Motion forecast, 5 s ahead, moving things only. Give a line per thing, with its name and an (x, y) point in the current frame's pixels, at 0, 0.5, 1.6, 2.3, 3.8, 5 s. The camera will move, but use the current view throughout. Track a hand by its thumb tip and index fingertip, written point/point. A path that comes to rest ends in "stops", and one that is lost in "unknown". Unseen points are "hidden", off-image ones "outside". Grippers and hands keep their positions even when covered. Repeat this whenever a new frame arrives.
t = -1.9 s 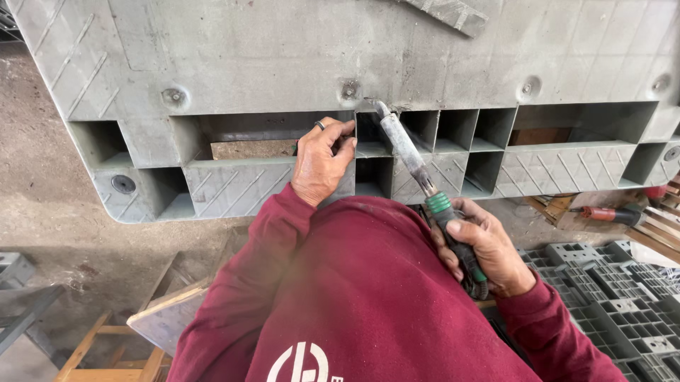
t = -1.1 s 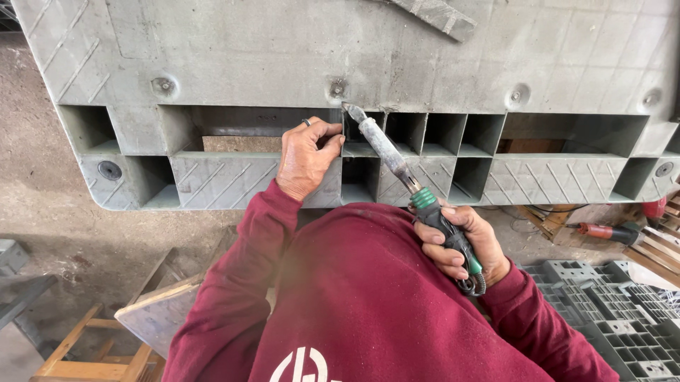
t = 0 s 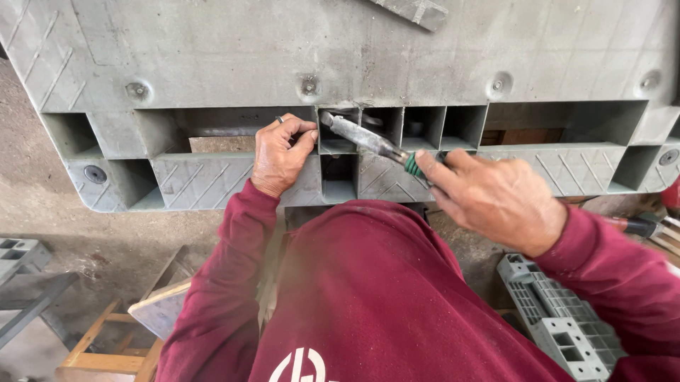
soldering iron with green and black handle: (411, 162) (429, 177) (432, 198) (419, 191) (412, 191) (410, 192)
left hand: (313, 132)/(313, 129) (310, 127)/(311, 119) (318, 130)/(311, 132) (315, 134)/(310, 136) (318, 161)/(312, 155) (318, 161)/(312, 154)
right hand: (433, 195)/(423, 151) (450, 205)/(442, 176) (456, 222)/(437, 200) (445, 211)/(424, 195) (438, 206)/(425, 200) (437, 203)/(422, 202)

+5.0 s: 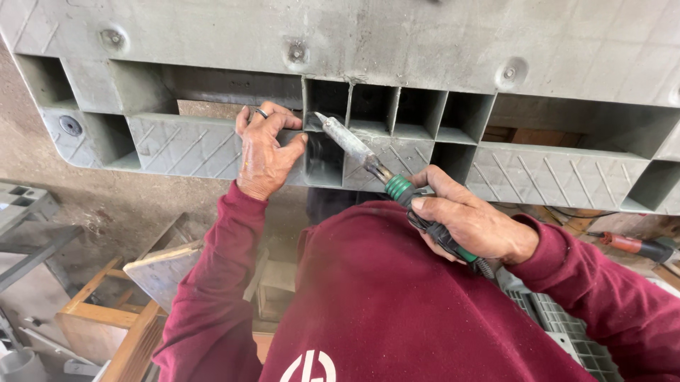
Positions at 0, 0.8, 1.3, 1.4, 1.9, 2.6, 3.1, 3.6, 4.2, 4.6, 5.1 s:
soldering iron with green and black handle: (394, 185) (400, 177) (399, 176) (402, 176) (404, 174) (402, 168) (402, 165) (403, 167) stops
left hand: (304, 141)/(297, 133) (303, 140)/(297, 133) (302, 141)/(297, 134) (302, 141)/(296, 134) (304, 142)/(297, 134) (303, 141)/(296, 135) (302, 142)/(297, 134) (291, 131)/(296, 131) (288, 124)/(299, 130) stops
right hand: (421, 200)/(407, 197) (426, 188)/(415, 186) (424, 188)/(412, 189) (428, 185)/(416, 188) (428, 176)/(433, 205) (424, 169)/(407, 190) (423, 164)/(405, 188) (427, 165)/(408, 189) (431, 168)/(407, 196) (427, 169)/(404, 197) (424, 167)/(404, 196)

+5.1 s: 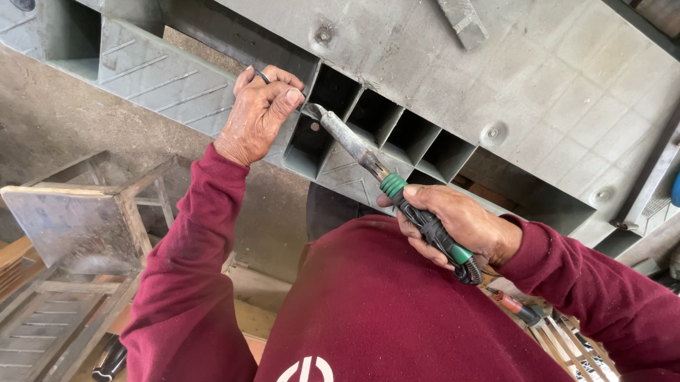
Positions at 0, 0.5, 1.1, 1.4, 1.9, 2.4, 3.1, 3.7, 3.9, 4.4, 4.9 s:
soldering iron with green and black handle: (390, 183) (390, 181) (392, 188) (390, 189) (392, 187) (390, 193) (377, 206) (384, 206) (385, 203) (386, 199) (395, 193)
left hand: (295, 92)/(299, 107) (296, 92)/(299, 107) (294, 92)/(300, 109) (294, 93)/(298, 109) (290, 90)/(298, 108) (294, 89)/(299, 106) (288, 89)/(292, 113) (288, 84)/(291, 112) (290, 87)/(294, 108) (289, 86)/(292, 110) (288, 80)/(295, 108)
right hand: (412, 185)/(382, 206) (413, 185)/(382, 204) (415, 191)/(385, 212) (412, 193)/(381, 211) (414, 190)/(386, 208) (407, 198)/(384, 219) (380, 228)/(394, 236) (388, 232)/(398, 199) (389, 228)/(399, 195) (390, 223)/(399, 191) (398, 213)/(405, 187)

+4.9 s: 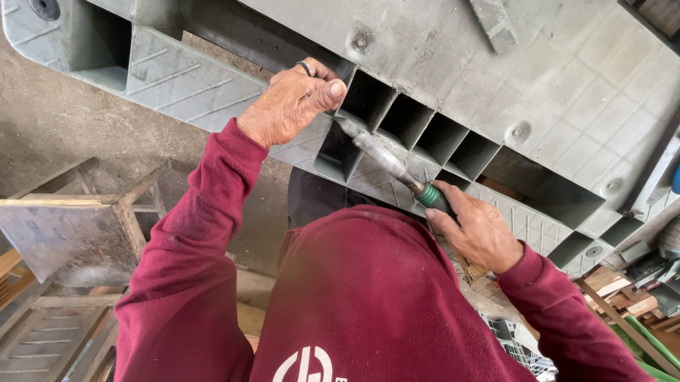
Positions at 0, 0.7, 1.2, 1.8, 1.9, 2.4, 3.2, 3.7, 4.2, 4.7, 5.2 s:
soldering iron with green and black handle: (425, 193) (429, 190) (443, 171) (433, 127) (435, 123) (442, 110) (440, 112) (436, 125) (436, 126) (453, 127) (440, 122)
left hand: (337, 89)/(329, 114) (337, 85)/(332, 106) stops
right hand: (431, 213)/(433, 187) (448, 207)/(447, 219) (460, 210)/(460, 157) (471, 162)/(453, 109) (477, 161)/(460, 107) (482, 147)/(465, 91) (485, 145)/(467, 98) (483, 162)/(461, 115) (467, 168)/(469, 140) (484, 169)/(471, 118) (475, 162)/(461, 111)

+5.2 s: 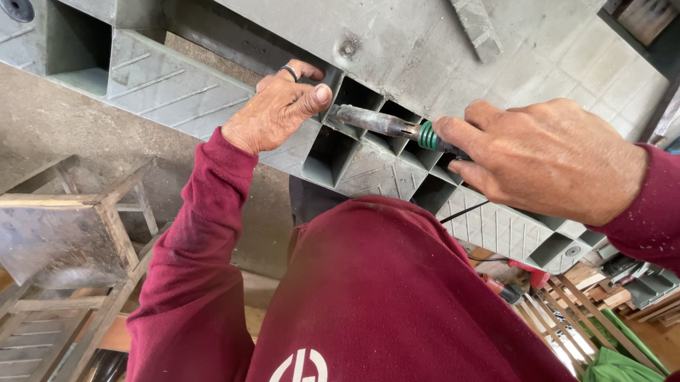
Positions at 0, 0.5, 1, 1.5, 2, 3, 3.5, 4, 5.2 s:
soldering iron with green and black handle: (424, 134) (420, 142) (422, 143) (433, 127) (447, 129) (430, 175) (389, 230) (387, 217) (426, 198)
left hand: (322, 94)/(322, 115) (323, 93)/(318, 118) (323, 94)/(322, 116) (324, 96)/(314, 123) (327, 101)/(322, 112) (307, 106)/(324, 107) (328, 101)/(323, 99) stops
right hand: (457, 173)/(444, 123) (452, 177)/(440, 134) (455, 181)/(439, 128) (465, 167)/(457, 112) (478, 176)/(479, 121) (436, 214)/(452, 170) (398, 253)/(383, 238) (397, 240)/(388, 246) (437, 236)/(444, 185)

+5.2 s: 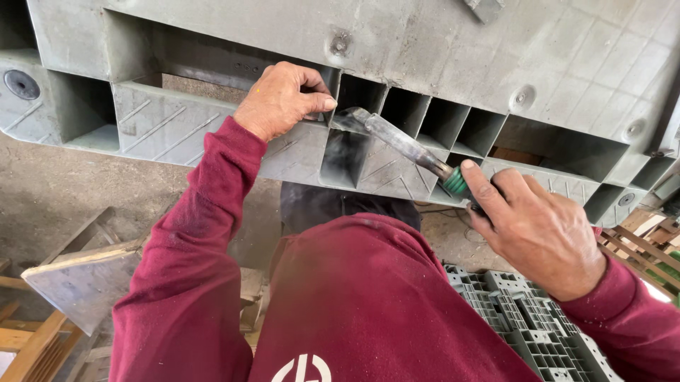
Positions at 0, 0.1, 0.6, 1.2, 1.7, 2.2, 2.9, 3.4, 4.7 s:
soldering iron with green and black handle: (452, 178) (448, 174) (449, 139) (430, 123) (436, 133) (439, 210) (410, 222) (323, 214) (182, 125)
left hand: (331, 104)/(325, 102) (332, 103)/(324, 103) (332, 103)/(324, 101) (331, 103)/(323, 100) (332, 102)/(325, 101) (329, 103)/(322, 97) (328, 102)/(323, 95) (297, 127)/(315, 108) (251, 36)/(259, 31)
right hand: (472, 215)/(469, 161) (475, 213)/(462, 157) (515, 153)/(467, 119) (485, 149)/(444, 106) (495, 169)/(451, 124) (455, 234)/(447, 197) (422, 252)/(406, 225) (296, 254)/(313, 207) (165, 153)/(149, 104)

